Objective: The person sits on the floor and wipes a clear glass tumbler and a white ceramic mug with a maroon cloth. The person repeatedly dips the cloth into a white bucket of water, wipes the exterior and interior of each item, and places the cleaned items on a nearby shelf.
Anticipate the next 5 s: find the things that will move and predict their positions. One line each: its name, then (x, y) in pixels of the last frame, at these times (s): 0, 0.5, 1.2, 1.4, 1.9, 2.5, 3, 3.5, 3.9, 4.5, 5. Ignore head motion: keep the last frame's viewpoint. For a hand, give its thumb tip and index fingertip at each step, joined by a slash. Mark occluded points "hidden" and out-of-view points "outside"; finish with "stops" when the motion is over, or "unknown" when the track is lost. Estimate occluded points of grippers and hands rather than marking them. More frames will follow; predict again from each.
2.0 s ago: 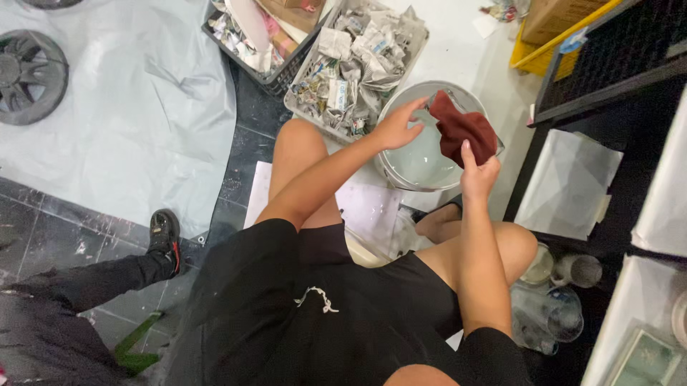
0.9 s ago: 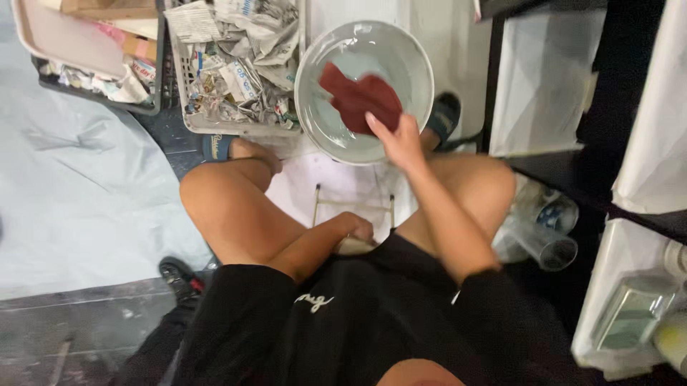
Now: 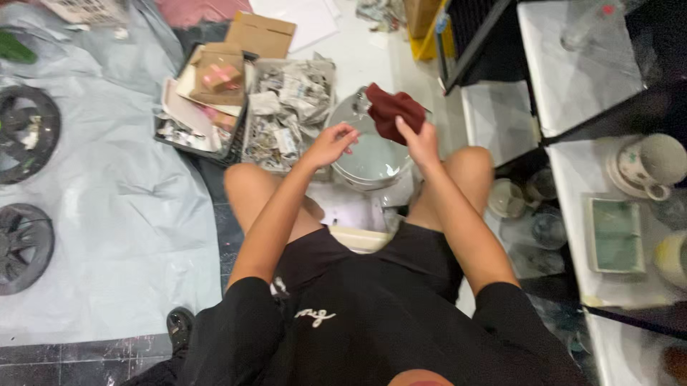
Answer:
maroon cloth: (395, 113) (363, 130) (365, 138) (373, 139) (388, 131) (362, 140) (408, 131) (368, 112) (364, 130) (400, 113) (390, 118)
clear glass tumbler: (376, 110) (354, 125) (348, 132) (348, 130) (359, 131) (340, 141) (373, 144) (365, 135) (379, 112) (381, 143) (370, 148)
left hand: (353, 136)/(355, 139) (324, 105)/(330, 111) (323, 125)/(324, 125) (332, 125)/(327, 117) (342, 125)/(335, 116) (321, 124)/(328, 150) (352, 142)/(360, 145) (361, 145)/(360, 132) (361, 156)/(361, 136) (371, 156)/(378, 149) (363, 153)/(374, 152)
right hand: (399, 120)/(398, 112) (374, 148)/(372, 140) (381, 139)/(377, 136) (393, 130)/(385, 131) (400, 121)/(391, 122) (363, 164)/(379, 153) (419, 131)/(426, 126) (376, 123)/(392, 107) (369, 136)/(375, 123) (421, 110)/(406, 97) (403, 126)/(383, 117)

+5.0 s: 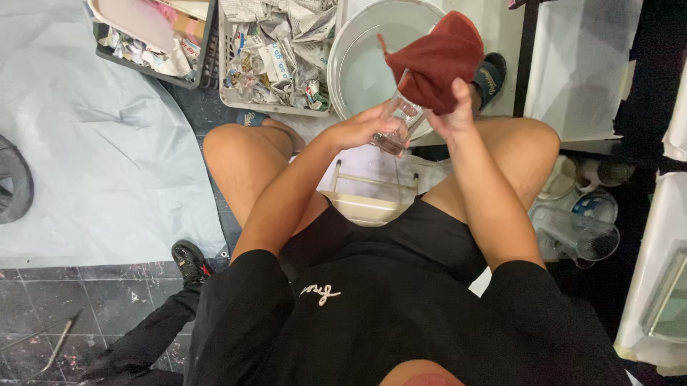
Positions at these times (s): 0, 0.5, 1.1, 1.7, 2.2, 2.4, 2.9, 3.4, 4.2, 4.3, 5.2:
maroon cloth: (438, 62) (411, 67) (391, 91) (392, 95) (377, 116) (378, 117) (380, 99) (401, 94) (405, 118) (408, 117) (384, 120)
clear glass tumbler: (406, 109) (430, 46) (401, 56) (372, 69) (366, 69) (365, 64) (338, 45) (349, 42) (396, 75) (400, 78) (359, 73)
left hand: (395, 121)/(412, 110) (404, 118)/(403, 85) (378, 89)/(353, 25) (391, 94)/(369, 42) (374, 90)/(372, 39) (366, 81)/(370, 31) (327, 45)/(344, 11) (329, 42)/(350, 10) (411, 100)/(397, 52) (416, 107)/(401, 54) (365, 90)/(361, 25)
right hand: (458, 83)/(427, 53) (412, 94)/(405, 64) (380, 113)/(407, 57) (371, 118)/(396, 62) (381, 140)/(373, 93) (381, 139)/(371, 100) (413, 89)/(388, 79) (411, 86)/(402, 74) (438, 71)/(394, 71) (444, 73)/(398, 68) (413, 70)/(373, 85)

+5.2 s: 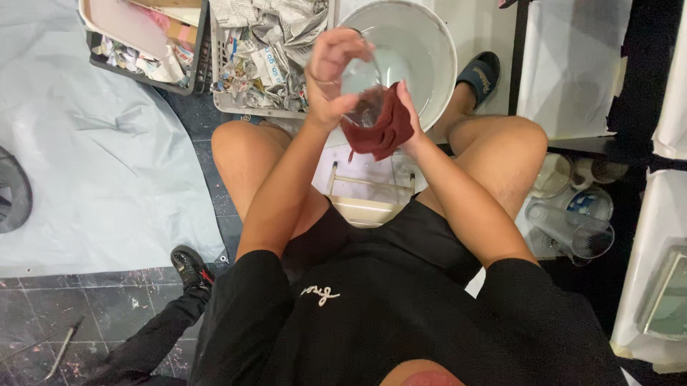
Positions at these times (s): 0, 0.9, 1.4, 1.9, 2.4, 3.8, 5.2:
maroon cloth: (378, 127) (412, 92) (520, 56) (508, 70) (430, 101) (520, 80) (397, 121)
clear glass tumbler: (352, 81) (352, 57) (406, 79) (398, 71) (368, 77) (412, 90) (374, 87)
left hand: (357, 98)/(352, 36) (378, 81)/(361, 41) (389, 105)/(381, 60) (398, 117)/(393, 74) (382, 127)/(389, 87) (395, 130)/(398, 90) (383, 112)/(367, 73)
right hand: (405, 77)/(366, 93) (440, 60)/(403, 72) (493, 90)/(539, 35) (566, 59)/(546, 30) (472, 121)/(448, 74) (611, 38)/(619, 29) (404, 133)/(411, 85)

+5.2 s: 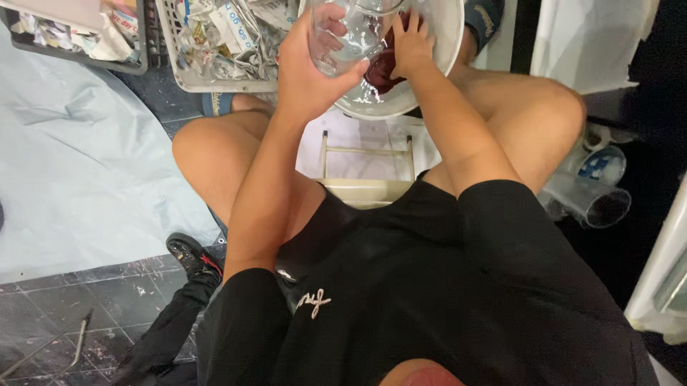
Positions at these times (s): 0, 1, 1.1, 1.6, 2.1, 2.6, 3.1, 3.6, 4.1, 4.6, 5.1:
maroon cloth: (386, 62) (381, 12) (378, 12) (374, 22) (385, 15) (380, 17) (365, 29) (377, 13) (366, 15) (369, 6) outside
clear glass tumbler: (349, 32) outside outside outside outside (334, 0) (319, 12) (335, 1) (344, 5) (321, 3) outside
left hand: (364, 65)/(339, 15) (355, 52)/(327, 5) (352, 56)/(325, 9) (360, 52)/(334, 2) (358, 56)/(331, 8) (356, 59)/(330, 11) (351, 60)/(323, 15) (362, 63)/(338, 16) (360, 68)/(338, 22) (349, 59)/(324, 13) (349, 55)/(319, 6)
right hand: (395, 76)/(399, 14) (357, 13)/(369, 15) (363, 18)/(370, 18) (363, 27)/(366, 7) outside/(368, 16) (361, 6)/(367, 9) (355, 40)/(348, 7) (362, 19)/outside (341, 22)/(355, 5) (351, 10)/outside (361, 17)/outside

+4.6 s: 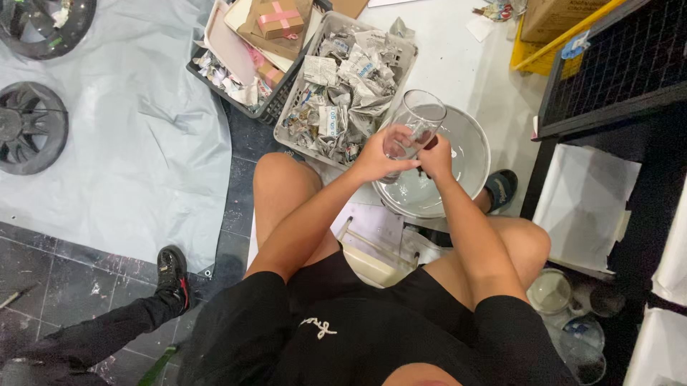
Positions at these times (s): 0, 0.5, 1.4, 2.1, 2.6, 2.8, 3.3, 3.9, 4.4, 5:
maroon cloth: (427, 148) (433, 140) (438, 141) (448, 150) (462, 144) (443, 152) (451, 146) (446, 150) (442, 153) (432, 134)
right hand: (416, 145)/(419, 140) (421, 151)/(433, 129) (433, 133)/(433, 128) (444, 129)/(445, 136) (451, 136)/(451, 143) (444, 132)/(437, 137) (454, 126)/(449, 126) (442, 126)/(443, 138) (433, 136)/(436, 149) (426, 144)/(439, 117)

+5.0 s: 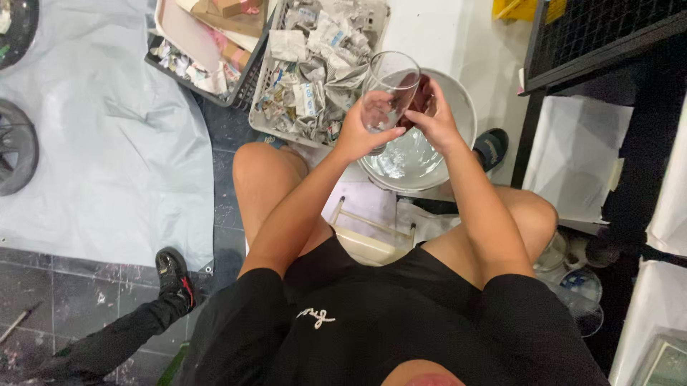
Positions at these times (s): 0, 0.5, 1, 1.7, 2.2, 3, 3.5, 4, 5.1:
maroon cloth: (416, 99) (423, 114) (432, 117) (421, 126) (416, 103) (413, 111) (431, 109) (440, 108) (412, 112)
clear glass tumbler: (388, 94) (389, 93) (386, 96) (384, 97) (381, 94) (371, 92) (372, 92) (377, 94) (383, 112)
right hand: (411, 111)/(423, 79) (429, 106)/(424, 93) (435, 91)/(430, 97) (411, 117)/(414, 117) (416, 113)/(426, 84) (414, 101)/(421, 91) (415, 104)/(427, 98) (416, 103)/(425, 110) (408, 122)/(423, 95)

